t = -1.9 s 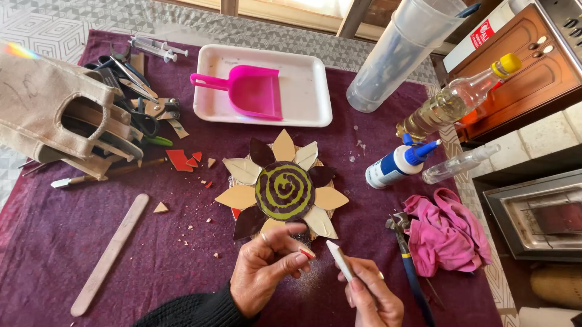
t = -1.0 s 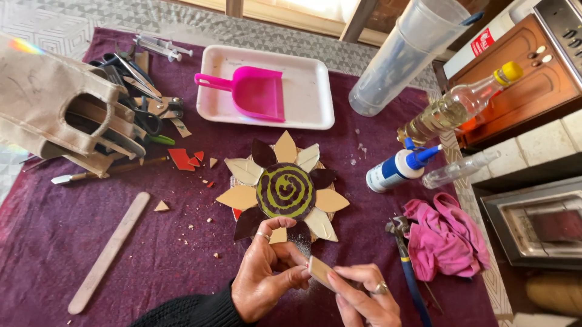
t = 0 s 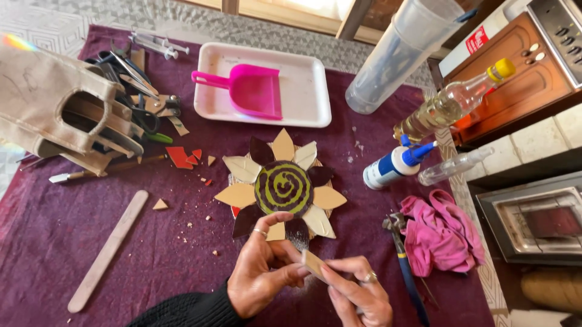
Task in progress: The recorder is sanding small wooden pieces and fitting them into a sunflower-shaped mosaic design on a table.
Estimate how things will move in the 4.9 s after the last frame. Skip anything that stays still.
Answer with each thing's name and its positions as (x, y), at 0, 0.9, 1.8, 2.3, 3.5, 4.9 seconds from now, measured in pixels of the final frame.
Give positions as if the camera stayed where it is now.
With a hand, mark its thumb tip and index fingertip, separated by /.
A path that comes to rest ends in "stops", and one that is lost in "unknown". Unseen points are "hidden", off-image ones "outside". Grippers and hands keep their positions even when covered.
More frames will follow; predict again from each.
flat beige and white sanding block: (316, 266) (306, 260) (338, 265) (303, 258) (306, 261) (303, 257)
left hand: (305, 269)/(289, 218) (308, 272)/(295, 220) (303, 261)/(285, 210) (310, 273)/(297, 227) (311, 277)/(300, 225) (306, 271)/(293, 221)
right hand: (334, 284)/(325, 269) (326, 278)/(317, 265) (355, 283)/(349, 268) (323, 279)/(312, 263) (326, 282)/(317, 265) (323, 279)/(312, 261)

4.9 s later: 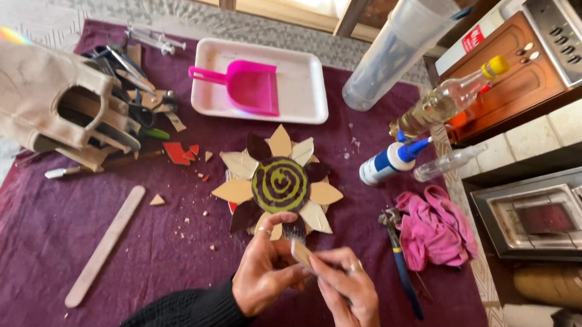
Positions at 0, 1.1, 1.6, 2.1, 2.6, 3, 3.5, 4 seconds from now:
small red triangular tile piece: hidden (312, 269) (312, 273) (311, 279) (313, 282) stops
flat beige and white sanding block: (303, 254) (342, 268) (322, 286) (320, 292) (319, 301) (317, 301) (318, 300) (323, 291)
left hand: (306, 268)/(294, 218) (307, 267)/(297, 235) (308, 278)/(301, 242) (308, 281)/(303, 245) (309, 285)/(305, 247) (309, 285)/(305, 249) (308, 287)/(305, 249) (308, 290)/(303, 253)
right hand: (323, 276)/(313, 258) (347, 278)/(339, 255) (330, 299)/(324, 271) (326, 303)/(323, 279) (324, 311)/(322, 284) (323, 308)/(321, 284) (323, 309)/(323, 283) (325, 301)/(325, 276)

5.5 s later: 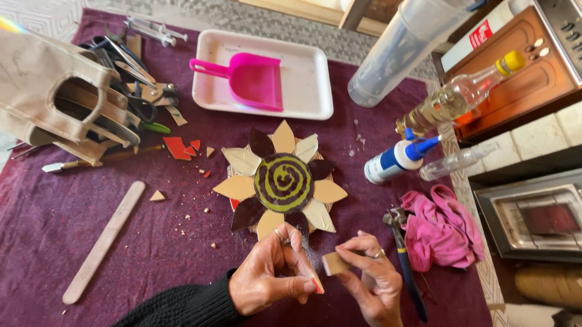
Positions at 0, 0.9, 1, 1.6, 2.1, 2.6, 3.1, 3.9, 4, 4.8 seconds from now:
small red triangular tile piece: (317, 286) (311, 260) (309, 261) hidden hidden (315, 251) (322, 252) (320, 263) stops
flat beige and white sanding block: (336, 263) (330, 263) (321, 264) (316, 260) (314, 254) (372, 258) (356, 256) (365, 272) (371, 271) (374, 268)
left hand: (311, 284)/(296, 249) (304, 260)/(285, 233) (307, 263)/(290, 236) (307, 267)/(290, 238) (308, 266)/(297, 219) (306, 253)/(308, 231) (309, 259)/(319, 242) (300, 240)/(308, 247) (305, 250)/(314, 253) (316, 267)/(321, 265)
right hand: (338, 276)/(339, 253) (339, 280)/(340, 262) (328, 282)/(330, 266) (329, 276)/(329, 263) (327, 272)/(325, 259) (381, 279)/(377, 255) (334, 258)/(330, 245) (328, 268)/(327, 268) (334, 268)/(331, 268) (337, 268)/(340, 258)

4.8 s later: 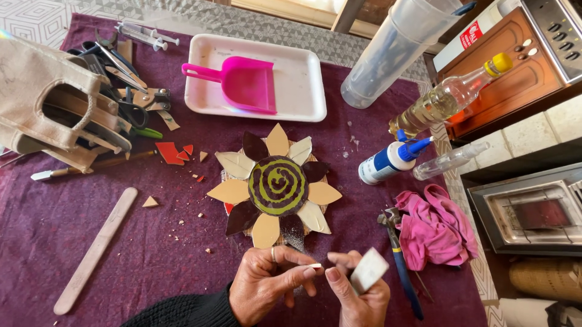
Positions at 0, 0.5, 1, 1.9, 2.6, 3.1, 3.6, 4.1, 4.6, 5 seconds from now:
small red triangular tile piece: (314, 266) (317, 269) (314, 264) (302, 261) (305, 262) (308, 262) (312, 271) (315, 277) (314, 280) (315, 288)
flat beige and white sanding block: (368, 271) (357, 269) (352, 256) (317, 267) (309, 263) (353, 262) (343, 281) (327, 284) (328, 277) (331, 292)
left hand: (309, 270)/(315, 269) (309, 272)/(313, 265) (308, 268)/(311, 262) (299, 261)/(280, 236) (307, 276)/(287, 243) (300, 261)/(278, 233) (306, 268)/(288, 244) (310, 281)/(295, 251) (309, 282)/(294, 253) (312, 288)/(296, 256)
right hand: (331, 272)/(334, 262) (332, 269)/(322, 270) (361, 270)/(349, 247) (330, 284)/(329, 269) (321, 284)/(321, 266) (366, 284)/(362, 263) (349, 279)/(345, 269) (325, 283)/(328, 280) (330, 276)/(331, 272) (331, 279)/(333, 278)

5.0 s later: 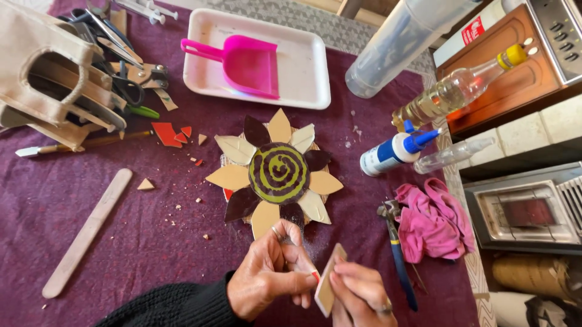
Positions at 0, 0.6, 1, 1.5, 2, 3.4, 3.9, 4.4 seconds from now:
flat beige and white sanding block: (330, 280) (327, 277) (327, 276) (329, 263) (342, 248) (324, 267) (331, 258) (323, 277)
right hand: (330, 267)/(333, 266) (327, 271)/(328, 272) (325, 272)/(330, 273) (330, 267)/(331, 260) (343, 251)/(347, 241) (328, 267)/(328, 260) (336, 259)/(336, 249) (322, 275)/(325, 278)

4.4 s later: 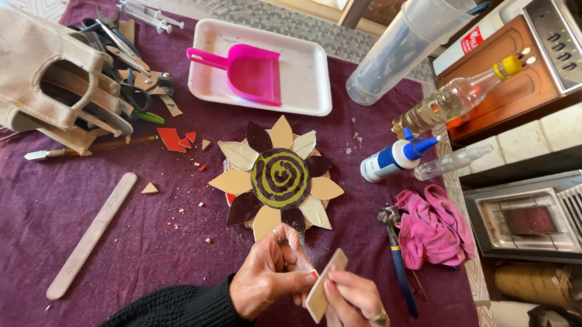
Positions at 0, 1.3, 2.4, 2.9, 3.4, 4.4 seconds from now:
small red triangular tile piece: (314, 274) (311, 257) (322, 264) (221, 177) (231, 160) (238, 164)
flat beige and white sanding block: (326, 285) (335, 265) hidden (334, 262) hidden hidden
left hand: (312, 277)/(295, 248) (306, 257)/(310, 254) (314, 264)/(312, 263) (210, 178)/(216, 170) (229, 160)/(226, 157) (235, 157)/(231, 154)
right hand: (324, 283)/(327, 286) (340, 279)/(341, 264) (325, 272)/(331, 267) (327, 245)/(324, 238) (320, 254)/(318, 248) (317, 272)/(312, 267)

